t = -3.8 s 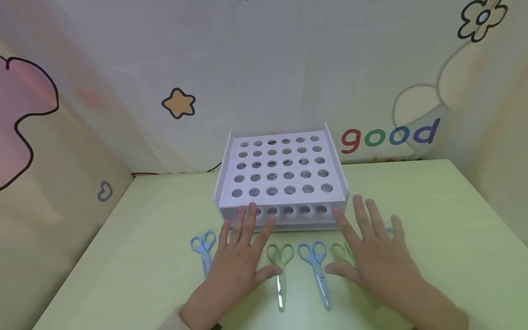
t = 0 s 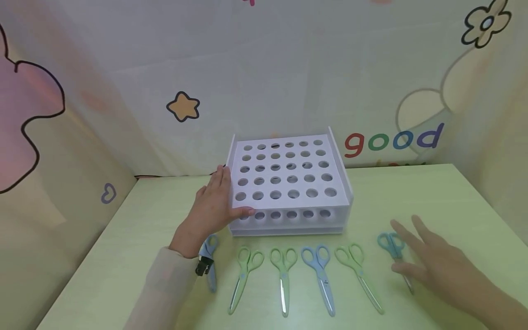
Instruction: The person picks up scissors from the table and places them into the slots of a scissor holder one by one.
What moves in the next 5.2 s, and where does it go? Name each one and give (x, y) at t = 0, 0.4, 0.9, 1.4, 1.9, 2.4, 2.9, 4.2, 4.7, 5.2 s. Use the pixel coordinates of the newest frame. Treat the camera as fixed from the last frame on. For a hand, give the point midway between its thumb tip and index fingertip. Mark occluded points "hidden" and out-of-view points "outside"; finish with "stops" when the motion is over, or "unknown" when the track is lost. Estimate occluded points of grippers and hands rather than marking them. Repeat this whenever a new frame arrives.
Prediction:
teal-handled scissors: (397, 254) (394, 253) (395, 253) (398, 256) (398, 256) (396, 250) (396, 250) (394, 238) (398, 229) (396, 230)
right hand: (386, 238) (385, 242) (387, 246) (396, 246) (397, 244) (398, 248) (395, 239) (402, 228) (406, 217) (403, 212)

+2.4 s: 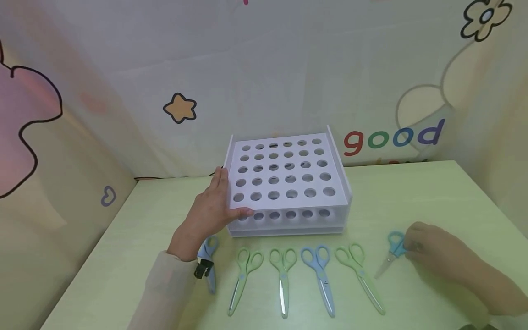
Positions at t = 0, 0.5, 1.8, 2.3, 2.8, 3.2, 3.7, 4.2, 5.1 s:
teal-handled scissors: (394, 250) (395, 250) (395, 239) (399, 230) (399, 231) (395, 228) (388, 216) (371, 203) (348, 181)
right hand: (399, 247) (396, 238) (403, 226) (407, 215) (404, 210) (401, 205) (398, 196) (385, 186) (361, 163)

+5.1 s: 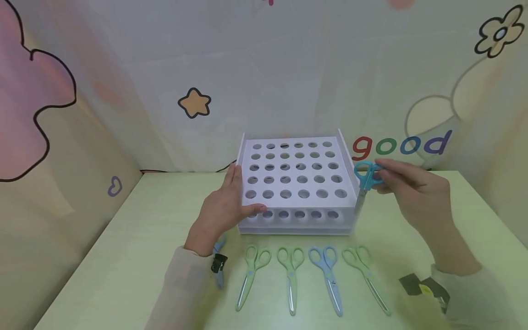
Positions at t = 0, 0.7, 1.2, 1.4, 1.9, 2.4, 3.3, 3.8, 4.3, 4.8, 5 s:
teal-handled scissors: (365, 184) (360, 170) (353, 174) (350, 177) (346, 184) (343, 188) stops
right hand: (375, 167) (372, 157) (362, 163) (358, 166) (353, 174) (349, 179) (344, 184) (359, 181) (365, 209) (359, 239) (359, 241)

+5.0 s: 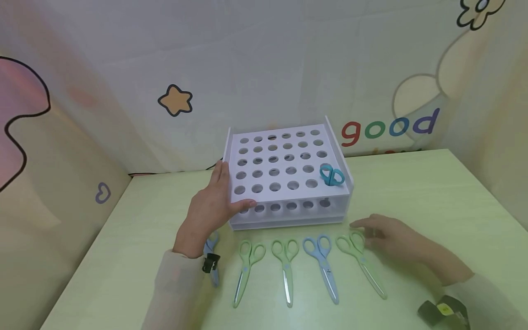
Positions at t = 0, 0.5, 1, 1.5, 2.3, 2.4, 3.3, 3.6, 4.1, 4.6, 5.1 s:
light green scissors: (360, 257) (362, 259) (358, 263) (357, 252) (365, 237) (373, 236) (360, 196) (349, 186) (329, 164) (309, 159) (303, 166)
right hand: (353, 229) (356, 236) (362, 245) (369, 236) (369, 211) (369, 209) (368, 176) (361, 166) (343, 149) (326, 150) (316, 154)

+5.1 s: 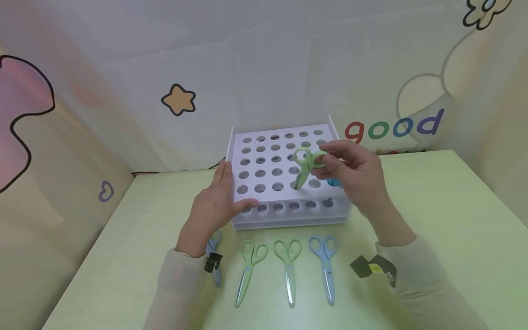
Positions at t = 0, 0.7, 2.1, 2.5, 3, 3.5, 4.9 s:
light green scissors: (306, 167) (297, 174) (294, 183) stops
right hand: (319, 155) (306, 167) (300, 178) (300, 179) (311, 178) (327, 210) (327, 242)

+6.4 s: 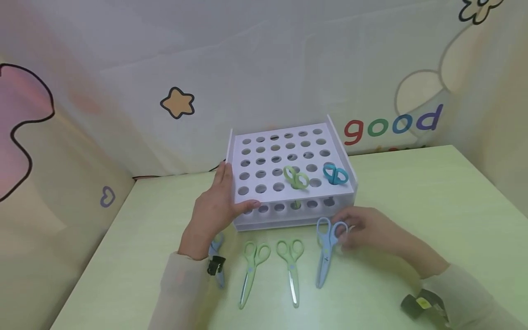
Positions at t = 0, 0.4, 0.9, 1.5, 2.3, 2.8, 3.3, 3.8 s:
light blue scissors: (328, 246) (327, 239) (329, 236) (341, 219) (341, 195) (321, 173) (294, 167) (268, 170)
right hand: (333, 228) (333, 221) (338, 219) (349, 212) (347, 172) (335, 154) (312, 149) (284, 155)

